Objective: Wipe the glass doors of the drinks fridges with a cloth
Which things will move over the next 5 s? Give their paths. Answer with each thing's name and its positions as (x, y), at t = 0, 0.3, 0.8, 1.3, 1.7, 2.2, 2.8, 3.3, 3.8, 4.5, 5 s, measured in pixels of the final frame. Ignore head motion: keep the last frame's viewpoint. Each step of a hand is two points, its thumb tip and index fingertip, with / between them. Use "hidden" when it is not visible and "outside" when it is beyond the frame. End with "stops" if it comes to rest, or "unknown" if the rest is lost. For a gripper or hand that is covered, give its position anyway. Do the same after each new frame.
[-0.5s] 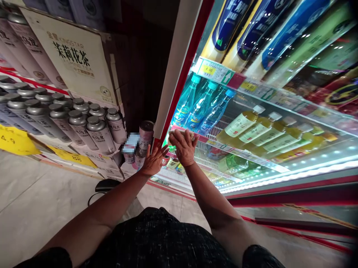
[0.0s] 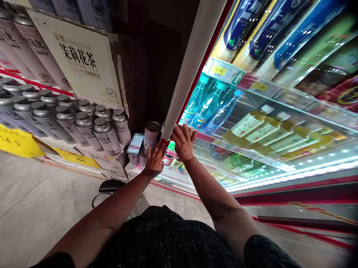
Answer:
beige cleaning cloth: (182, 135) (172, 147) (168, 149) (174, 153) (180, 155) (190, 157) (207, 157) (216, 162) (225, 166) (235, 175) (241, 176)
left hand: (163, 160)/(166, 147) (161, 163)/(163, 153) (161, 167)/(163, 154) (164, 166)/(164, 151) (167, 166)/(168, 151) (176, 167)/(178, 151) (186, 168)/(190, 152) (194, 171)/(201, 157) (203, 172)/(211, 157) (208, 176)/(220, 163) (212, 176)/(223, 164)
right hand: (175, 140)/(166, 133) (168, 151)/(160, 145) (166, 153)/(158, 148) (171, 155)/(164, 150) (177, 158)/(169, 153) (187, 161)/(180, 156) (202, 163)/(196, 156) (210, 167)/(203, 160) (221, 171)/(214, 164) (233, 177)/(225, 171) (243, 181)/(235, 174)

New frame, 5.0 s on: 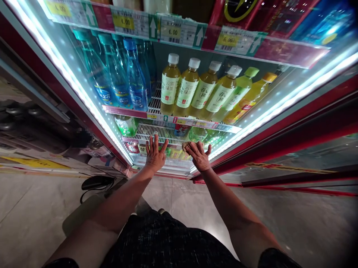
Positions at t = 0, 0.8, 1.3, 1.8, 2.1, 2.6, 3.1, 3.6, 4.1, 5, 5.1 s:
beige cleaning cloth: (192, 147) (216, 147) (229, 147) (234, 153) (238, 150) (229, 153) (218, 155) (206, 155) (196, 154) (180, 151) (181, 149)
left hand: (162, 154)/(167, 139) (168, 155)/(174, 141) (168, 158)/(174, 143) (165, 161)/(168, 146) (165, 161)/(169, 148) (164, 160)/(170, 150) (163, 160)/(168, 150) (165, 162)/(167, 150) (164, 162)/(167, 150) (160, 163)/(165, 151) (156, 162)/(159, 149)
right hand: (195, 152)/(185, 147) (214, 153)/(214, 143) (226, 152)/(233, 141) (226, 154)/(238, 146) (228, 151)/(239, 144) (218, 152)/(226, 144) (206, 156)/(218, 149) (199, 156)/(208, 148) (190, 158)/(192, 150) (179, 154)/(171, 150) (179, 153)/(170, 149)

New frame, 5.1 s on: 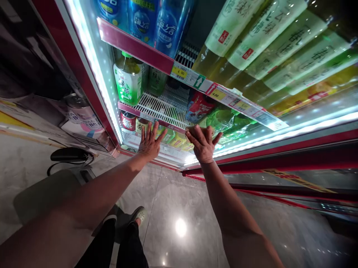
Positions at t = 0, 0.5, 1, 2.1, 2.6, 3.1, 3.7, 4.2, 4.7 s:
beige cleaning cloth: (199, 134) (181, 125) (166, 105) (109, 94) (102, 99) (103, 104) (125, 109) (148, 123) (166, 131)
left hand: (158, 144)/(167, 129) (145, 138)/(153, 121) (132, 132)/(141, 115) (110, 126)/(118, 109) (103, 124)/(109, 109) (104, 130)/(108, 114) (117, 131)/(120, 115) (117, 128)/(122, 109) (129, 125)/(134, 107)
right hand: (194, 138)/(186, 130) (178, 130)/(167, 122) (160, 115)/(147, 103) (106, 99)/(89, 85) (99, 103)/(80, 92) (101, 109)/(82, 99) (122, 118)/(107, 108) (146, 129)/(135, 122) (161, 136)/(152, 128)

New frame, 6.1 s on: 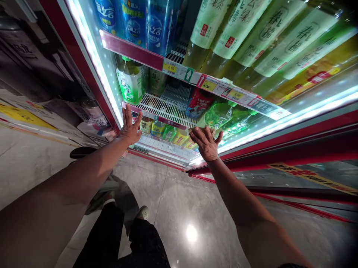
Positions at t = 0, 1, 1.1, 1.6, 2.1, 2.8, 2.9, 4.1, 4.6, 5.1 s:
beige cleaning cloth: (201, 136) (212, 135) (208, 138) (222, 145) (222, 146) (229, 150) hidden hidden (217, 154) (217, 147)
left hand: (140, 131)/(142, 112) (142, 134)/(142, 110) (145, 134)/(142, 112) (156, 136)/(143, 118) (157, 137)/(142, 118) (171, 148)/(159, 130) (171, 148)/(160, 130) (189, 156)/(193, 148) (186, 153)/(192, 147) (169, 148)/(177, 144)
right hand: (200, 139)/(190, 132) (208, 141)/(198, 132) (205, 144)/(196, 136) (219, 149)/(212, 142) (220, 151)/(212, 145) (223, 154)/(217, 147) unknown

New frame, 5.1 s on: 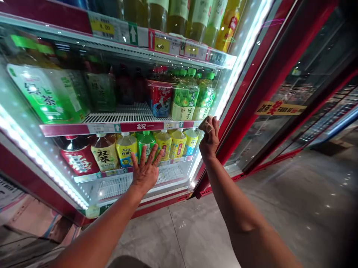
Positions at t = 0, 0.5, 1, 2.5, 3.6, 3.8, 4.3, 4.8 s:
beige cleaning cloth: (207, 125) (198, 129) (178, 139) (126, 150) (66, 147) (62, 157) (29, 151) (58, 152)
left hand: (155, 167)/(163, 150) (123, 169)/(118, 149) (111, 177)/(103, 158) (90, 174)/(62, 159) (60, 179)/(10, 165) (49, 181)/outside (38, 188)/outside (45, 185)/(5, 173)
right hand: (206, 135)/(209, 122) (193, 137)/(197, 123) (172, 145)/(180, 132) (126, 158)/(107, 150) (62, 161)/(36, 152) (55, 171)/(29, 166) (22, 167)/outside (52, 172)/(25, 164)

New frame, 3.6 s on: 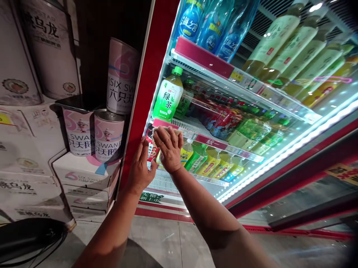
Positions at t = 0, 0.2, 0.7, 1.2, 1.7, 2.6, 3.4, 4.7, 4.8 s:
beige cleaning cloth: (167, 138) (159, 143) (146, 132) (158, 139) (175, 155) (208, 163) (236, 163) (288, 168) (288, 169)
left hand: (152, 159)/(147, 139) (147, 157)/(141, 138) (137, 159)/(126, 140) (144, 159)/(139, 142) (159, 168)/(158, 148) (173, 172)/(178, 155) (177, 175)/(182, 158) (180, 176)/(187, 160) (180, 176)/(187, 160)
right hand: (158, 146)/(152, 135) (150, 152)/(142, 142) (139, 141)/(130, 130) (149, 151)/(142, 140) (171, 161)/(163, 152) (204, 168)/(199, 159) (231, 167)/(225, 160) (282, 169)/(285, 167) (284, 169)/(286, 166)

